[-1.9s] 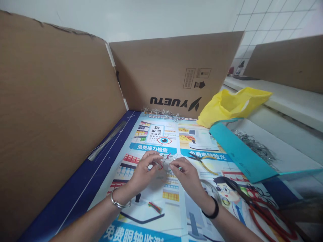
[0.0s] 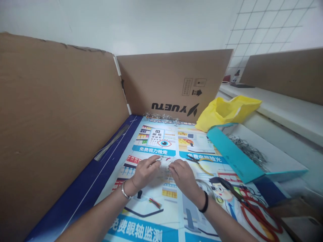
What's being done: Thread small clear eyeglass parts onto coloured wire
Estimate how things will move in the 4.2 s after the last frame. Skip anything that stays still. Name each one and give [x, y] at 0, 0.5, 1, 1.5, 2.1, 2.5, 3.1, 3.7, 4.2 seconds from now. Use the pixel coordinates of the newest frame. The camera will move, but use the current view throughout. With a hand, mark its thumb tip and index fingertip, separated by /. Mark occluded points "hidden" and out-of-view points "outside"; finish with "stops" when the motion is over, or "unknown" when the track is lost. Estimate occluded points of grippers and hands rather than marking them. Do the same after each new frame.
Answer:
cluster of clear parts on wire: [165, 166] [167, 164] [170, 163] [167, 153] [170, 167] [168, 161] [158, 149] [160, 152] [162, 159]
short green wire: hidden hidden hidden hidden hidden hidden [173, 169] [168, 168] [164, 162]
left hand: [154, 166]/[160, 164] [159, 161]/[161, 162] [170, 161]/[172, 168] [164, 160]/[168, 160] [164, 162]/[167, 162] [163, 162]/[167, 160] [158, 151]/[158, 151] [158, 152]/[158, 155] [159, 158]/[161, 158]
right hand: [171, 167]/[169, 169] [174, 163]/[171, 164] [174, 164]/[171, 167] [174, 168]/[167, 166] [167, 151]/[167, 153] [168, 151]/[168, 143] [178, 169]/[178, 171] [179, 170]/[176, 172] [165, 163]/[164, 162]

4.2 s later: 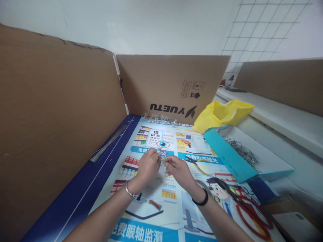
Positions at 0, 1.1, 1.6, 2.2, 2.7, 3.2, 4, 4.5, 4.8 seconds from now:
left hand: [158, 159]/[161, 160] [161, 162]/[163, 162] [162, 164]/[164, 163] [162, 164]/[165, 166] [159, 165]/[165, 164] [158, 164]/[166, 162] [159, 160]/[162, 161] [161, 163]/[167, 162] [160, 164]/[167, 163]
right hand: [165, 164]/[164, 163] [175, 166]/[172, 169] [170, 164]/[168, 168] [169, 166]/[167, 168] [171, 163]/[168, 165] [170, 164]/[167, 166] [171, 164]/[169, 166] [169, 163]/[166, 164] [170, 164]/[166, 166]

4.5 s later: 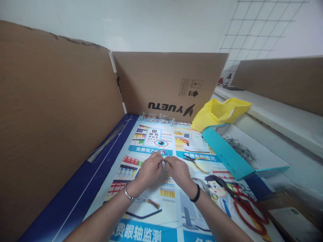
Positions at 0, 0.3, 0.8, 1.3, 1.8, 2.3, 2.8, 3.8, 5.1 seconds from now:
left hand: [159, 162]/[165, 161] [158, 163]/[165, 162] [159, 159]/[162, 159] [160, 159]/[162, 158] [167, 174]/[171, 165] [171, 177]/[174, 163] [171, 175]/[174, 163] [165, 175]/[168, 162] [162, 161]/[166, 159]
right hand: [168, 162]/[164, 163] [169, 163]/[164, 165] [168, 164]/[163, 165] [167, 164]/[163, 165] [173, 167]/[168, 167] [173, 166]/[168, 165] [174, 165]/[169, 164] [171, 163]/[168, 164] [170, 167]/[170, 171]

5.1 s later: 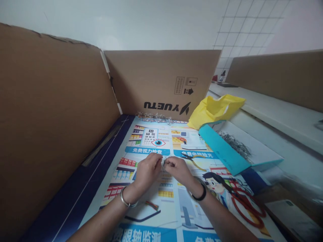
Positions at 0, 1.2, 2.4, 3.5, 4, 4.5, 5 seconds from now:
short yellow wire: hidden [164, 157] [164, 164] [163, 162] [164, 165] [165, 164] [164, 162]
left hand: [159, 161]/[163, 159] [154, 153]/[155, 157] [158, 160]/[160, 161] [157, 167]/[165, 163] [159, 171]/[167, 160] [160, 169]/[168, 162] [160, 168]/[165, 160]
right hand: [168, 166]/[167, 170] [170, 158]/[169, 160] [171, 167]/[169, 169] [166, 163]/[161, 165] [167, 163]/[165, 163] [167, 163]/[166, 162] [165, 161]/[166, 161]

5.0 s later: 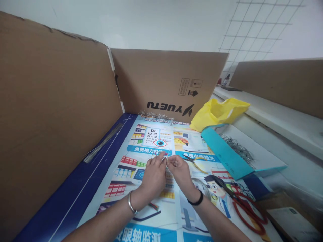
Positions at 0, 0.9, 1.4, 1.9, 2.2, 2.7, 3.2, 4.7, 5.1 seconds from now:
cluster of clear parts on wire: [164, 160] [164, 159] [163, 161] [163, 163] [162, 169] [157, 176] [159, 176] [161, 170] [160, 172]
left hand: [162, 168]/[168, 160] [161, 164]/[167, 164] [160, 164]/[165, 166] [158, 164]/[163, 164] [162, 165]/[164, 168] [162, 162]/[161, 166] [164, 162]/[163, 167] [162, 157]/[161, 160] [163, 159]/[162, 160]
right hand: [167, 161]/[168, 161] [168, 165]/[166, 158] [168, 166]/[165, 160] [168, 164]/[164, 162] [169, 165]/[164, 165] [166, 166]/[160, 163] [168, 166]/[163, 166] [170, 161]/[166, 162] [169, 162]/[166, 161]

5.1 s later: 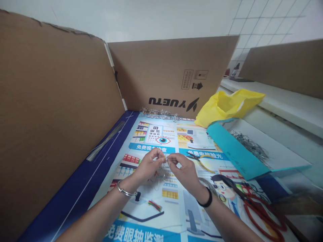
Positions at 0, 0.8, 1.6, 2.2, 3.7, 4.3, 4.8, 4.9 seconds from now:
cluster of clear parts on wire: [162, 171] [162, 178] [162, 181] [164, 177] [163, 179] stops
short yellow wire: [166, 159] [166, 160] [165, 165] [166, 162] [165, 165] stops
left hand: [165, 158]/[164, 159] [165, 161]/[164, 161] [163, 166]/[166, 167] [166, 165]/[163, 164] [165, 165]/[163, 166] [164, 169]/[163, 168] stops
right hand: [171, 161]/[168, 160] [172, 162]/[166, 160] [169, 168]/[162, 165] [169, 163]/[167, 165] [167, 166]/[167, 169] [170, 167]/[168, 171] stops

